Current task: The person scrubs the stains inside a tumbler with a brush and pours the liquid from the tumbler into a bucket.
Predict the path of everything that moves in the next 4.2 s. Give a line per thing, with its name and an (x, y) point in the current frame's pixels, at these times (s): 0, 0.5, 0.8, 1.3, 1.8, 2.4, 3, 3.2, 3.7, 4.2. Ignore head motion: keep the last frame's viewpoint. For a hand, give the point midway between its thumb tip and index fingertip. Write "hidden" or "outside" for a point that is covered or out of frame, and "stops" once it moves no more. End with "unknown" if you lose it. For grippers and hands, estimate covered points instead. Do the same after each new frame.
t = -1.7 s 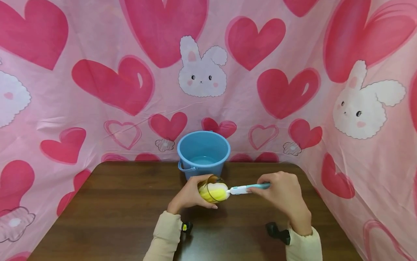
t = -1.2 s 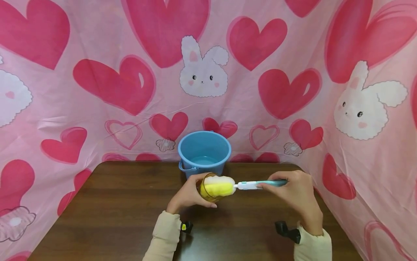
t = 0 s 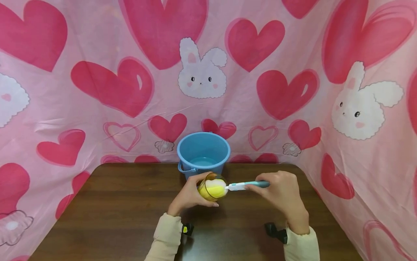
sponge brush with teal and white handle: (235, 186) (247, 182) (244, 184) (236, 185) (235, 190) (238, 193) (237, 188) (236, 190) (236, 190) (242, 186)
right hand: (252, 187) (268, 185) (264, 184) (253, 186) (253, 191) (256, 195) (256, 188) (254, 192) (255, 190) (261, 186)

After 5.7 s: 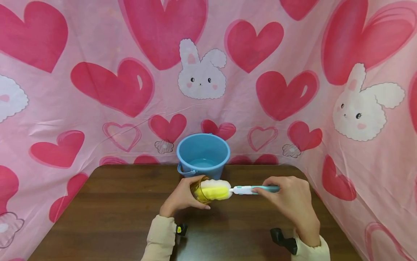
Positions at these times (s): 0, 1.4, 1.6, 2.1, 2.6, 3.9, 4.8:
sponge brush with teal and white handle: (238, 190) (239, 192) (235, 192) (234, 191) (240, 185) (228, 192) (241, 186)
right hand: (261, 192) (259, 193) (254, 192) (253, 191) (260, 187) (245, 195) (261, 187)

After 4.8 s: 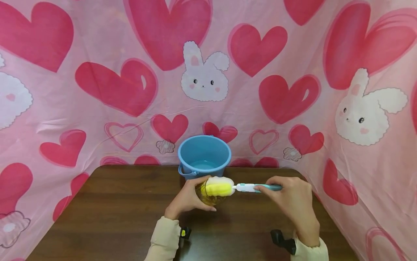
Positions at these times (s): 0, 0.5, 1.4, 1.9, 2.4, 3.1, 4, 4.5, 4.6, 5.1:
sponge brush with teal and white handle: (243, 188) (239, 185) (235, 192) (238, 193) (241, 193) (243, 190) (237, 191) (247, 189) (245, 190) (237, 193)
right hand: (263, 190) (257, 186) (254, 195) (257, 196) (260, 195) (263, 191) (255, 191) (266, 189) (265, 190) (257, 197)

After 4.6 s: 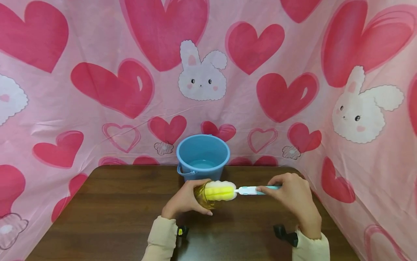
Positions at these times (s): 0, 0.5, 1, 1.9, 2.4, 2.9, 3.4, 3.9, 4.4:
sponge brush with teal and white handle: (244, 191) (236, 194) (232, 192) (243, 190) (239, 194) (243, 189) (237, 194) (245, 188) (242, 192)
right hand: (264, 191) (256, 197) (249, 195) (262, 192) (258, 195) (262, 191) (257, 196) (264, 188) (261, 193)

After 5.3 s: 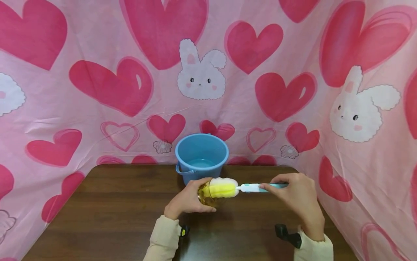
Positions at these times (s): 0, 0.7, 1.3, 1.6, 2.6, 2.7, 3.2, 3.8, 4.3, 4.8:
sponge brush with teal and white handle: (246, 188) (235, 192) (236, 197) (239, 193) (238, 193) (237, 193) (245, 188) (241, 190) (240, 191) (243, 189)
right hand: (267, 187) (252, 191) (256, 198) (259, 192) (257, 192) (256, 191) (265, 188) stops

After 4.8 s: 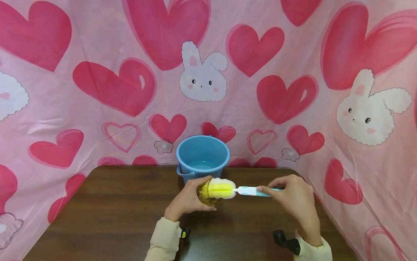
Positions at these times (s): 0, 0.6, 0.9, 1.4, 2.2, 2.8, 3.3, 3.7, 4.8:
sponge brush with teal and white handle: (244, 191) (237, 193) (242, 192) (247, 188) (242, 191) (236, 196) (245, 192) (240, 199) (243, 195)
right hand: (263, 191) (255, 192) (260, 192) (267, 190) (259, 194) (257, 198) (263, 192) (262, 199) (262, 196)

